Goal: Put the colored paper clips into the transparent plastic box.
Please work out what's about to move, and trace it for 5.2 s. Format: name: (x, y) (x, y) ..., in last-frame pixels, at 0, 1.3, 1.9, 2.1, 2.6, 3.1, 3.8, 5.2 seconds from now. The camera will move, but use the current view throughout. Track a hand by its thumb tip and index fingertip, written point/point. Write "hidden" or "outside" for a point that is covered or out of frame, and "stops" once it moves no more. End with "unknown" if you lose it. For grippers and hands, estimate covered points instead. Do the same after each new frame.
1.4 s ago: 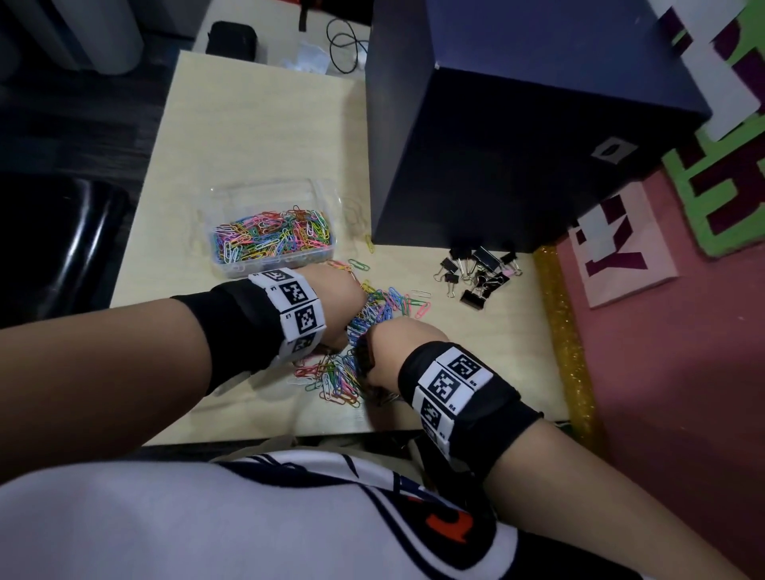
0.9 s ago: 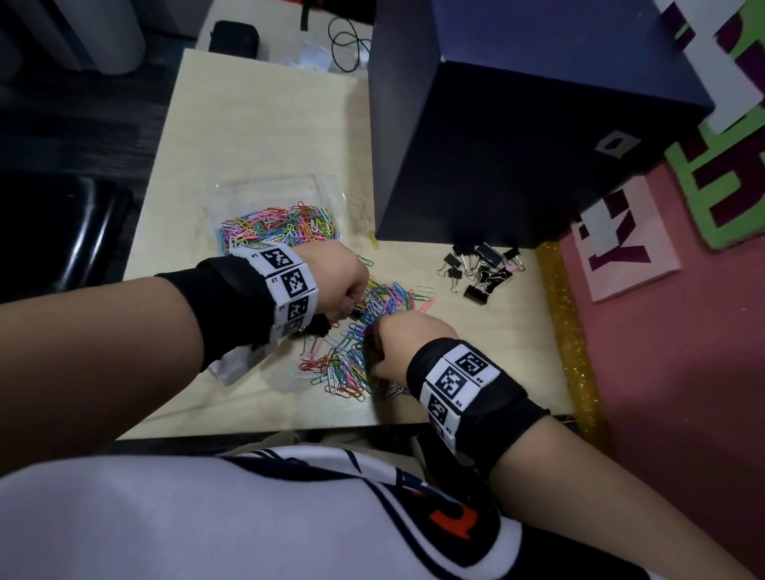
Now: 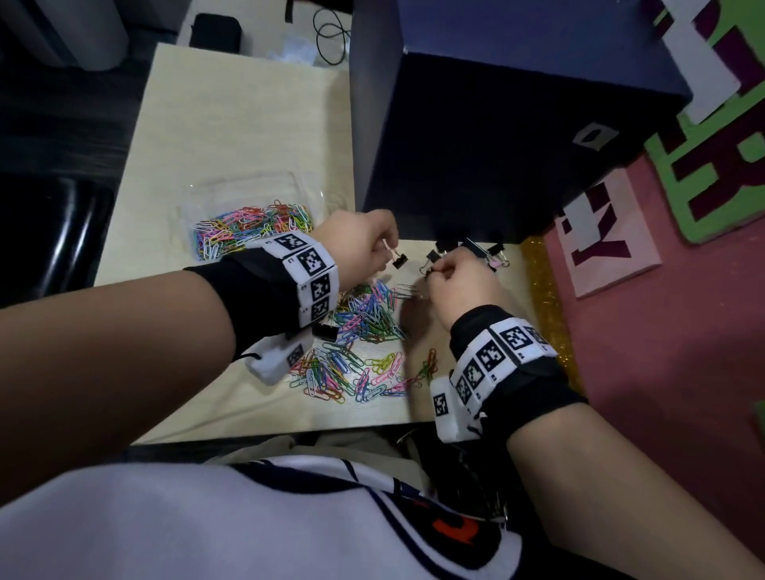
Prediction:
black binder clip: (324, 332) (303, 322) (380, 248) (393, 257) stops
black binder clip: hidden (333, 320) (438, 261) hidden hidden hidden hidden hidden
left hand: (387, 253)/(393, 245) (286, 328)/(296, 306) (374, 258)/(370, 240) (366, 257)/(375, 241) (341, 295)/(358, 275) (265, 333)/(272, 293) (264, 312)/(265, 307) (263, 263)/(277, 264)
right hand: (439, 269)/(436, 263) (331, 331)/(324, 305) (438, 267)/(451, 244) (425, 283)/(423, 275) (373, 269)/(357, 239) (355, 296)/(342, 278) (321, 299)/(311, 290) (311, 303)/(301, 290)

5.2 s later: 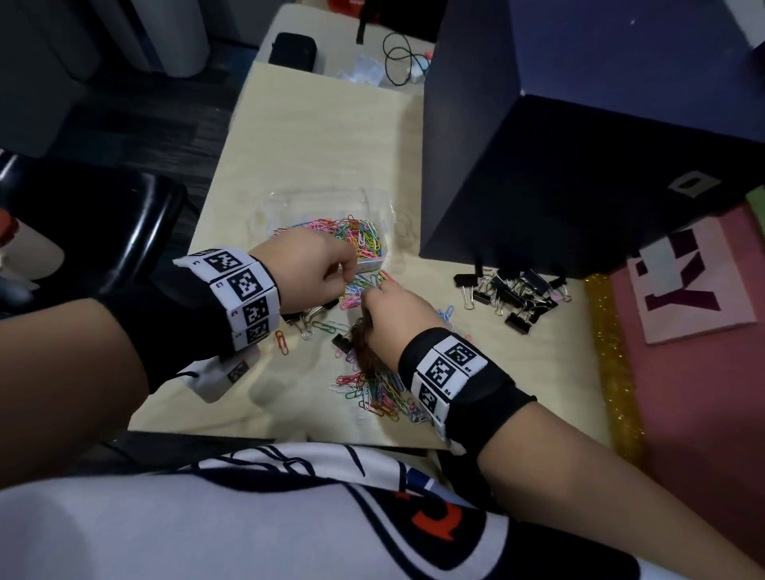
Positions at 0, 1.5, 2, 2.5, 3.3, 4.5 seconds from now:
black binder clip: hidden (303, 331) (300, 293) (430, 273) hidden hidden
black binder clip: hidden (326, 297) (348, 299) (467, 283) hidden hidden
left hand: (339, 275)/(351, 278) (305, 334)/(307, 320) (305, 291)/(308, 279) (421, 271)/(430, 250) (239, 357)/(230, 323) (362, 308)/(349, 296)
right hand: (376, 318)/(366, 304) (341, 296)/(322, 273) (346, 296)/(345, 286) (482, 272)/(495, 266) (317, 309)/(286, 283) (409, 290)/(420, 283)

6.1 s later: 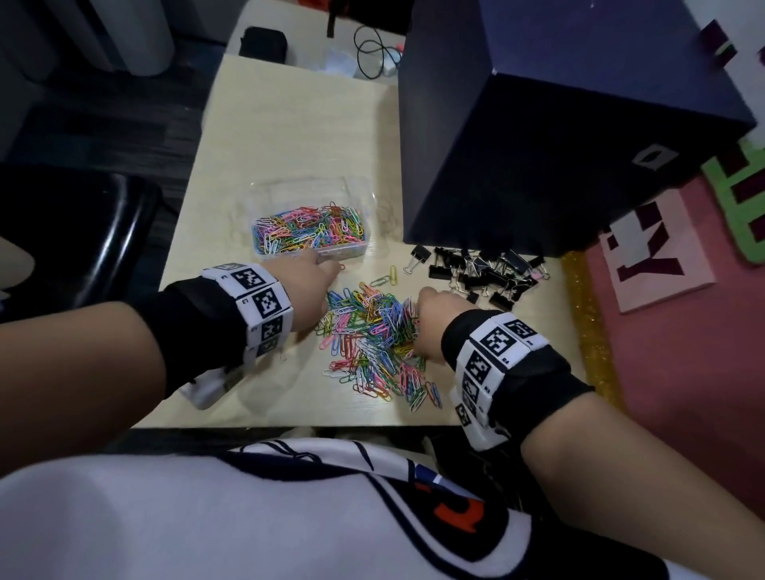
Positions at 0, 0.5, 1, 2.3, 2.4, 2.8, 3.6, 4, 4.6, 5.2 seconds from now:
bunch of colored paper clips: (375, 338) (364, 340) (357, 334) (353, 331) (348, 325) (342, 294) (325, 225) (328, 297) (338, 296) (340, 312)
left hand: (324, 293)/(332, 273) (325, 301)/(337, 283) (275, 325)/(275, 319) (319, 356)/(342, 288) (325, 337)/(339, 287) (314, 296)/(316, 284) (298, 239)/(306, 226) (297, 323)/(306, 288) (306, 280)/(299, 283) (301, 274)/(308, 263)
right hand: (424, 342)/(425, 319) (406, 361)/(420, 363) (402, 327)/(410, 304) (364, 357)/(380, 290) (351, 342)/(361, 285) (366, 297)/(360, 280) (347, 251)/(363, 229) (334, 315)/(338, 279) (365, 265)/(353, 259) (368, 333)/(390, 328)

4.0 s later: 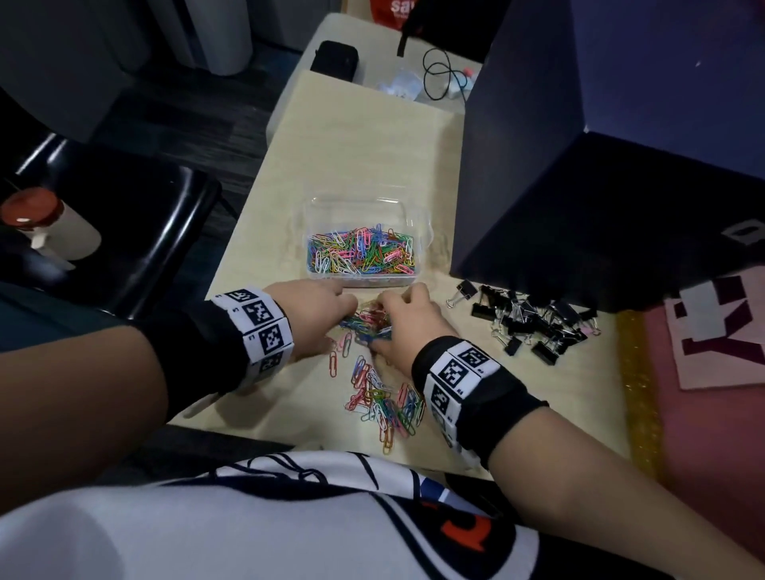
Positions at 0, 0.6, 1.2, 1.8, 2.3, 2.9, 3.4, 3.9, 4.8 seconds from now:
bunch of colored paper clips: (367, 323) (378, 323) (378, 341) (380, 363) (369, 348) (383, 350) (379, 337) (374, 339) (371, 324)
left hand: (333, 344)/(347, 309) (348, 302)/(340, 303) (346, 296)/(353, 286) (358, 350)/(381, 310) (341, 348)/(364, 299) (352, 385)/(368, 308) (334, 358)/(327, 302) (350, 368)/(364, 305) (353, 329)/(347, 308)
right hand: (370, 341)/(380, 304) (409, 296)/(398, 288) (403, 367)/(426, 364) (402, 362)/(411, 353) (374, 370)/(393, 360) (385, 395)/(424, 341) (437, 344)/(439, 317) (404, 334)/(393, 302) (394, 323)/(386, 310)

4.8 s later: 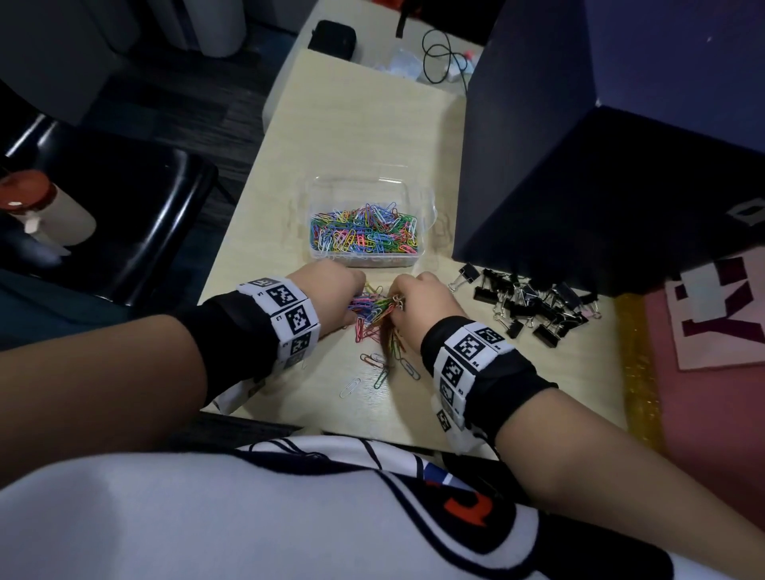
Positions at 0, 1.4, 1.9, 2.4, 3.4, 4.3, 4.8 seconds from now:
bunch of colored paper clips: (374, 307) (383, 248) (374, 253) (373, 315) (380, 312) (380, 318) (382, 321)
left hand: (356, 312)/(350, 291) (363, 274)/(371, 240) (354, 285)/(357, 243) (344, 288)/(339, 267) (355, 302)/(348, 296) (335, 338)/(343, 292) (356, 396)/(351, 311)
right hand: (397, 306)/(389, 293) (408, 236)/(396, 231) (413, 258)/(385, 237) (410, 282)/(406, 287) (400, 305)/(390, 297) (405, 379)/(431, 322) (374, 393)/(410, 326)

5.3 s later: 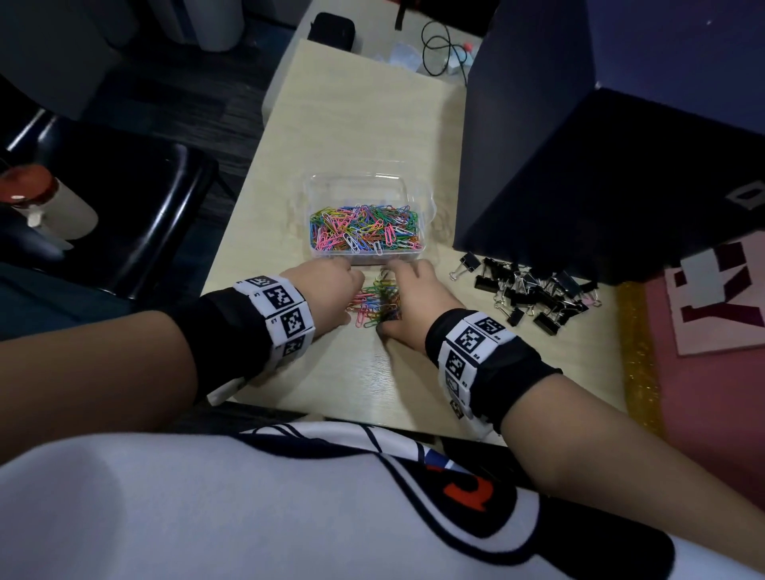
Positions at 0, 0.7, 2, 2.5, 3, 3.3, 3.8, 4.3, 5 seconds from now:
bunch of colored paper clips: (374, 303) (378, 289) (373, 300) (376, 228) (384, 277) (384, 304) (387, 299) (394, 232) (409, 305)
left hand: (351, 312)/(350, 284) (357, 282)/(358, 275) (339, 291)/(337, 292) (357, 221)/(353, 201) (354, 288)/(367, 276) (325, 290)/(334, 289) (328, 288)/(324, 290) (360, 228)/(356, 226) (365, 282)/(369, 281)
right hand: (380, 324)/(387, 265) (401, 277)/(395, 267) (404, 295)/(388, 289) (397, 236)/(395, 214) (388, 310)/(390, 266) (404, 310)/(385, 290) (401, 302)/(404, 291) (400, 237)/(398, 234) (428, 306)/(420, 292)

